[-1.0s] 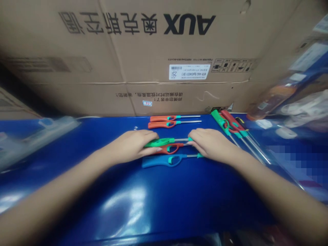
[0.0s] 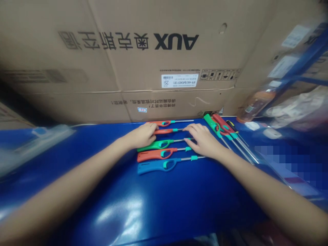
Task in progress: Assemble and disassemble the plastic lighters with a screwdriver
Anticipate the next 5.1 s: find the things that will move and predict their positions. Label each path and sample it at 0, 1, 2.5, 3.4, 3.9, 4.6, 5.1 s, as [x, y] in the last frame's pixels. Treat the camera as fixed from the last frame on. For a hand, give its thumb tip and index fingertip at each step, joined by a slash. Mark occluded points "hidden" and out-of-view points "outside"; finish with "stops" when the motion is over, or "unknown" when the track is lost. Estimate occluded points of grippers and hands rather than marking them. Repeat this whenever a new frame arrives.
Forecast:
blue plastic lighter: [163, 165] [163, 165] [163, 165] [163, 165] [164, 168] [160, 175] [161, 172]
orange plastic lighter: [162, 131] [156, 133] [170, 152] [147, 146] [159, 126] stops
left hand: [154, 136]/[157, 135] [153, 137]/[156, 134] [154, 150]/[156, 153] [142, 151]/[139, 155] [153, 127]/[156, 124] [158, 173]/[161, 165] [157, 173]/[159, 166]
right hand: [185, 139]/[183, 132] [188, 138]/[192, 140] [182, 149]/[184, 152] [184, 145]/[188, 144] [179, 173]/[176, 171] [169, 176]/[167, 167] [165, 178]/[167, 165]

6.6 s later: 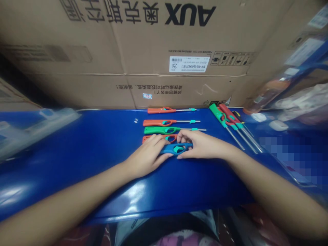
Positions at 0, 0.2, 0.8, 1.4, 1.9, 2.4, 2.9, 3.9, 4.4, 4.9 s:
blue plastic lighter: [174, 149] [174, 149] [173, 143] [170, 144] [167, 139] [150, 121] [160, 130] [172, 149] [170, 149] [150, 139]
metal lighter nozzle with inner mechanism: hidden hidden hidden hidden [189, 134] [190, 121] [174, 145] [256, 112] [253, 115] [264, 129]
left hand: [172, 155]/[171, 147] [172, 155]/[170, 148] [170, 149]/[169, 142] [170, 156]/[168, 147] [167, 146]/[165, 144] [164, 135]/[160, 139] [168, 148]/[164, 146] [166, 157]/[164, 143] [160, 154]/[163, 145] unknown
right hand: [178, 159]/[179, 145] [178, 158]/[179, 144] [177, 146]/[178, 142] [179, 146]/[182, 149] [181, 138]/[186, 141] [185, 126]/[190, 130] [172, 150]/[173, 151] [248, 112]/[253, 111] [246, 116]/[248, 113] [218, 121]/[227, 113]

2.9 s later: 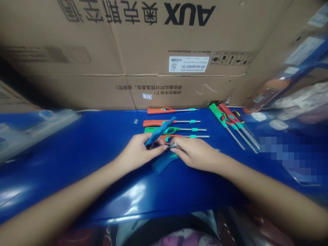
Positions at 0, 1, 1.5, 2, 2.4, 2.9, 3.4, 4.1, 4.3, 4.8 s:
blue plastic lighter: [160, 131] [173, 150] [171, 151] [149, 140] [134, 132] [115, 124] [117, 119] [120, 112] [118, 114] [118, 114]
metal lighter nozzle with inner mechanism: [174, 146] [255, 112] [253, 115] [263, 129] stops
bunch of green and red long lighters: [228, 119] [228, 119] [228, 119] [224, 116] [223, 118] [226, 122] [226, 121] [226, 126] [226, 126] [225, 122]
left hand: [169, 149]/[164, 147] [167, 158]/[164, 144] [161, 155]/[164, 145] unknown
right hand: [172, 151]/[173, 151] [248, 112]/[253, 111] [245, 116]/[248, 112] [218, 121]/[227, 113] [220, 124]/[227, 114] [234, 137]/[244, 129] [238, 139]/[241, 131] [241, 150]/[240, 138] [240, 148]/[237, 133] [225, 141]/[225, 129]

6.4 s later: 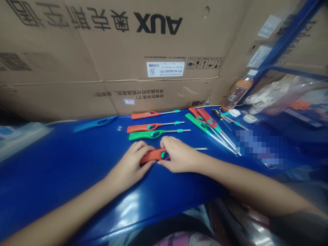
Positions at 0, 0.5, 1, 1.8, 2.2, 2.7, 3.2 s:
orange plastic lighter: [157, 155] [157, 144] [143, 134] [150, 148] [135, 131] [145, 140] [149, 147]
metal lighter nozzle with inner mechanism: hidden hidden [158, 146] [167, 140] [172, 119] [160, 149] [168, 149]
left hand: [155, 160]/[157, 153] [152, 153]/[152, 149] [143, 144]/[144, 143] [143, 152]/[146, 152] [148, 144]/[147, 144] [159, 153]/[153, 160] [153, 158]/[152, 141]
right hand: [159, 163]/[162, 152] [158, 154]/[162, 140] [163, 148]/[165, 151] [167, 141]/[170, 143] [168, 127]/[175, 129] [157, 156]/[154, 149] [164, 156]/[166, 148]

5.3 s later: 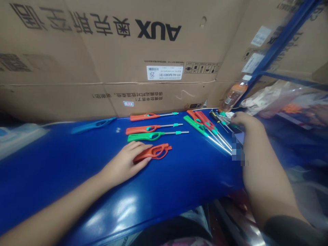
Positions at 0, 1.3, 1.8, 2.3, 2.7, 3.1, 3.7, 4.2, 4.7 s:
green plastic lighter: [149, 137] [149, 137] [149, 137] [147, 138] [150, 154] [148, 155] [152, 156] [154, 144] [149, 142]
orange plastic lighter: [153, 152] [146, 150] [96, 124] [90, 132] [85, 134] stops
metal lighter nozzle with inner mechanism: [229, 121] [222, 123] stops
left hand: [150, 158]/[153, 148] [142, 156]/[141, 151] [93, 130]/[88, 123] [90, 136]/[88, 128] [145, 161]/[147, 155] [145, 161]/[147, 155] [152, 162]/[154, 153] [149, 151]/[150, 146] unknown
right hand: [225, 118]/[228, 116] [227, 119]/[232, 124] [177, 132]/[175, 128] [153, 142]/[154, 136] [158, 159]/[159, 150] [156, 159]/[156, 150] [158, 163]/[159, 153] [158, 152]/[161, 139] [160, 144]/[163, 145]

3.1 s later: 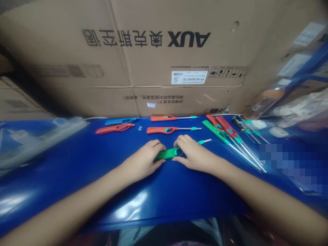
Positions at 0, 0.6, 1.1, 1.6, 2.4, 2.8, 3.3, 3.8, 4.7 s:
green plastic lighter: [170, 154] [173, 156] [176, 144] [171, 142] [163, 137] [161, 134] [173, 148] [169, 153] [172, 155]
metal lighter nozzle with inner mechanism: hidden hidden hidden [181, 140] [197, 126] [176, 144] [179, 136] [179, 141] [234, 112]
left hand: [163, 159]/[166, 154] [170, 161]/[172, 153] [169, 151]/[169, 146] unknown
right hand: [174, 159]/[175, 150] [176, 163]/[177, 154] [177, 152]/[180, 140] [179, 145]/[181, 147] [193, 126]/[195, 132] [170, 160]/[178, 147] [182, 138]/[181, 140] [181, 144]/[177, 144] [242, 114]/[242, 114]

